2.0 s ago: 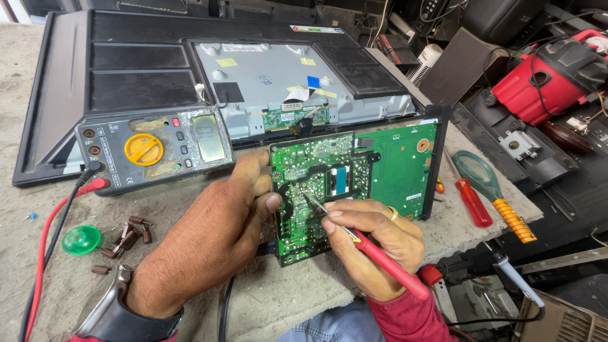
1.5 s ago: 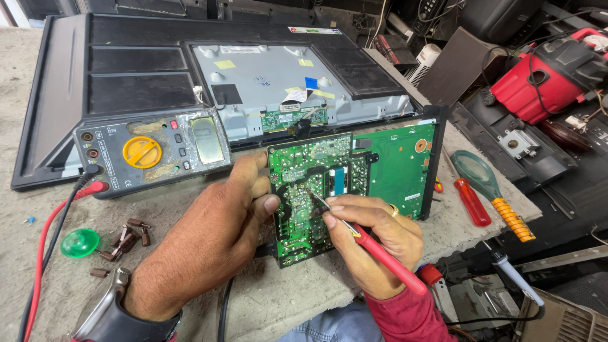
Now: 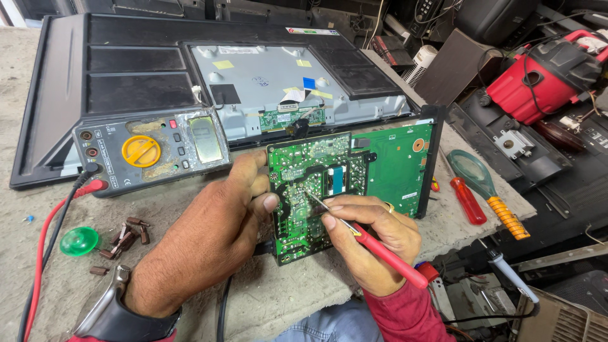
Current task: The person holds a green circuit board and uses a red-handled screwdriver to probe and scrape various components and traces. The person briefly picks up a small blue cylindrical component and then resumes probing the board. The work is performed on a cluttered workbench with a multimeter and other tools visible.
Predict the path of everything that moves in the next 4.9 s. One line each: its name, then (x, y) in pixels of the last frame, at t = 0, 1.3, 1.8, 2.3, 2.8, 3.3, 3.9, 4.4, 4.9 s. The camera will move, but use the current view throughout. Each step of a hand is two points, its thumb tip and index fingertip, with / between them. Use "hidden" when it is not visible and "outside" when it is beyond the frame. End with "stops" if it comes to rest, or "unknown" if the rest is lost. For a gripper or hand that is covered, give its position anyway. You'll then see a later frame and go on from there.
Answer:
green circuit board: (351, 184) hidden hidden (316, 190) (352, 188) stops
red-handled screwdriver: (367, 240) (503, 303) (480, 305) (508, 273) (508, 303) (370, 261) stops
right hand: (327, 217)/(335, 212) (467, 270)/(477, 266) (459, 278)/(466, 273) (483, 260)/(490, 258) (470, 267)/(475, 259) (330, 227)/(338, 217) (325, 228)/(334, 218) (326, 228)/(334, 220) (325, 231)/(333, 224)

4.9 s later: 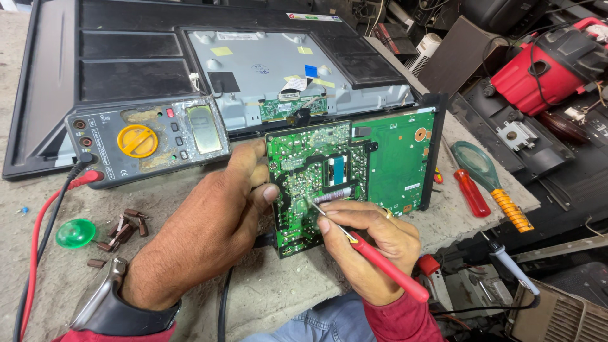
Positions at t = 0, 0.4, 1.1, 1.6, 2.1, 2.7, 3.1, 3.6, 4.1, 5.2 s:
green circuit board: (351, 178) (351, 178) (351, 177) (351, 177) (351, 177) (352, 177) (350, 179) (327, 177) (356, 177) (353, 172)
red-handled screwdriver: (370, 252) (372, 251) (370, 244) (363, 242) (363, 238) (374, 232) (410, 261) (489, 285) (435, 275) (358, 206)
left hand: (271, 189)/(275, 144) (273, 189)/(278, 146) (270, 188)/(275, 146) (267, 188)/(276, 147) (269, 189)/(275, 146) (269, 189)/(275, 145) (271, 189)/(281, 154) (263, 224)/(245, 167) (281, 215)/(275, 135) (279, 216)/(273, 142)
right hand: (325, 222)/(333, 214) (325, 222)/(333, 215) (325, 221)/(333, 214) (319, 220)/(327, 211) (320, 216)/(327, 210) (328, 217)/(330, 212) (377, 240)/(382, 233) (462, 263)/(476, 255) (389, 244)/(402, 235) (318, 202)/(328, 196)

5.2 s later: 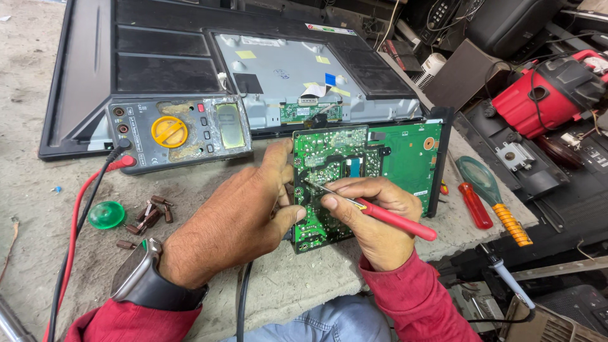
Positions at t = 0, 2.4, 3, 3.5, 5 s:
green circuit board: (369, 177) (331, 183) (369, 179) (369, 179) (361, 187)
red-handled screwdriver: (371, 210) (507, 281) (496, 284) (446, 255) (395, 150)
left hand: (296, 214)/(295, 144) (279, 226)/(267, 158) (298, 214)/(301, 137) (301, 214)/(292, 134) (302, 215)/(296, 136)
right hand: (332, 203)/(343, 199) (484, 265)/(493, 269) (471, 249)/(476, 253) (404, 222)/(416, 216) (367, 161)/(374, 142)

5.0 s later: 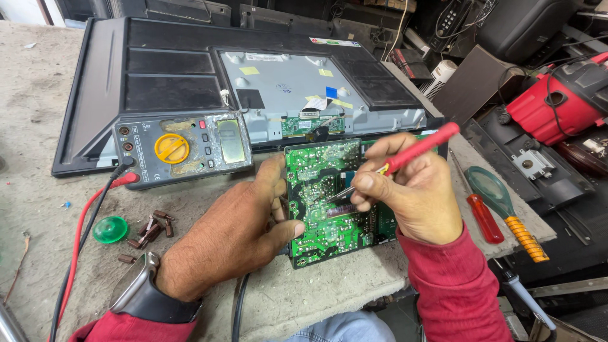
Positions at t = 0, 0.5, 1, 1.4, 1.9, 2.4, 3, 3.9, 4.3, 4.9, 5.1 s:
red-handled screwdriver: (394, 163) (380, 152) (378, 154) (374, 155) (375, 156) (378, 159) (377, 171) (373, 174) (382, 174) stops
right hand: (365, 175)/(373, 155) (354, 164)/(379, 147) (353, 166)/(377, 150) (349, 166)/(371, 150) (348, 168)/(372, 152) (352, 168)/(378, 158) (348, 177)/(375, 161) (344, 179)/(371, 165) (351, 177)/(378, 169) (348, 179)/(375, 170) (346, 181)/(371, 172)

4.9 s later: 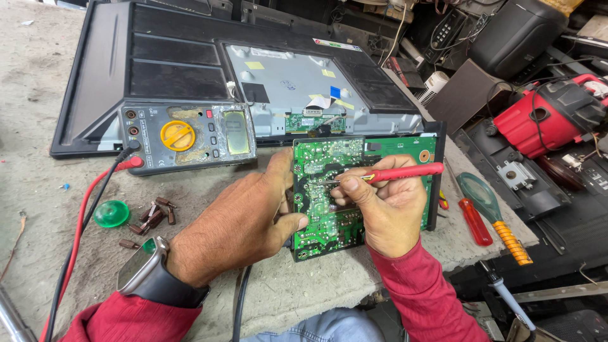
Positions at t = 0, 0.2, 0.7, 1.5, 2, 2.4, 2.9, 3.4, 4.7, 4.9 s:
green circuit board: (357, 203) (356, 206) (358, 205) (371, 202) (372, 203) (370, 203) (368, 205) (330, 213) (367, 198) (369, 197)
red-handled screwdriver: (382, 176) (380, 174) (386, 175) (377, 138) (372, 133) (356, 126) (366, 130) (366, 158) (411, 235) (413, 226)
left hand: (301, 223)/(296, 151) (300, 224)/(297, 148) (299, 223)/(301, 146) (303, 226)/(309, 145) (301, 226)/(305, 150) (302, 227)/(307, 149) (315, 203)/(307, 157) (316, 226)/(302, 154) (295, 230)/(310, 143) (296, 229)/(312, 141)
right hand: (350, 178)/(376, 170) (348, 179)/(372, 172) (357, 178)/(384, 169) (345, 165)/(367, 139) (339, 166)/(358, 134) (327, 166)/(344, 135) (331, 164)/(352, 134) (335, 198)/(353, 160) (394, 235)/(402, 223) (411, 225)/(403, 212)

